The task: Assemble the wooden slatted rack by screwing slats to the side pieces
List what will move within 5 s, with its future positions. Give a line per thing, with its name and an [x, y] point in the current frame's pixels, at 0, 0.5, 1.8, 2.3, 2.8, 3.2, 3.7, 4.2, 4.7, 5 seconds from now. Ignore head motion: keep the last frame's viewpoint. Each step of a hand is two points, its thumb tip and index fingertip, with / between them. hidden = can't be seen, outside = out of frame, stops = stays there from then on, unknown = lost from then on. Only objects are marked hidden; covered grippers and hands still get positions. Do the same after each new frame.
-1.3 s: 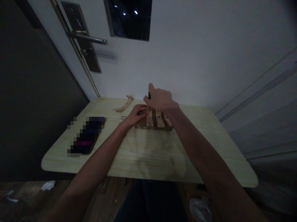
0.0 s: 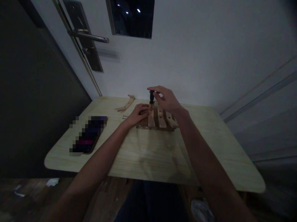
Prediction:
right hand: [153, 93]/[147, 91] [153, 94]/[148, 92] [154, 95]/[147, 90] [152, 96]/[148, 90] [152, 95]/[151, 91] [153, 96]/[151, 90] [152, 95]/[150, 90] [150, 95]/[151, 92] [154, 95]/[155, 91] [154, 95]/[156, 91]

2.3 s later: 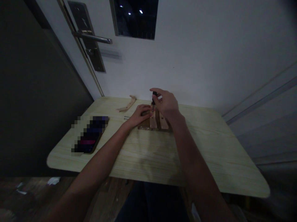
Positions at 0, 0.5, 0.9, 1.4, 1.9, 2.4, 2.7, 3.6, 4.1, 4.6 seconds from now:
right hand: [154, 96]/[149, 91] [154, 96]/[153, 91] [155, 97]/[153, 91] [154, 96]/[152, 91] [152, 96]/[153, 93] [155, 95]/[157, 92] [156, 95]/[158, 92] [155, 97]/[154, 91] [156, 97]/[151, 90] [155, 97]/[154, 91]

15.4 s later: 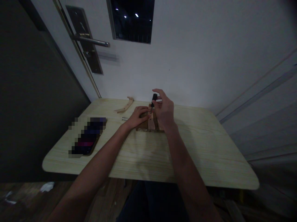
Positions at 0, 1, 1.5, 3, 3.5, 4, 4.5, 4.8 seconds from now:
left hand: [150, 117]/[151, 112] [154, 106]/[150, 101] [153, 103]/[154, 92] [158, 101]/[157, 94] [156, 103]/[156, 97] [154, 105]/[154, 96] [151, 104]/[152, 94] [153, 105]/[150, 96]
right hand: [153, 101]/[152, 93] [152, 96]/[153, 94] [164, 106]/[164, 101] [164, 109]/[164, 109] stops

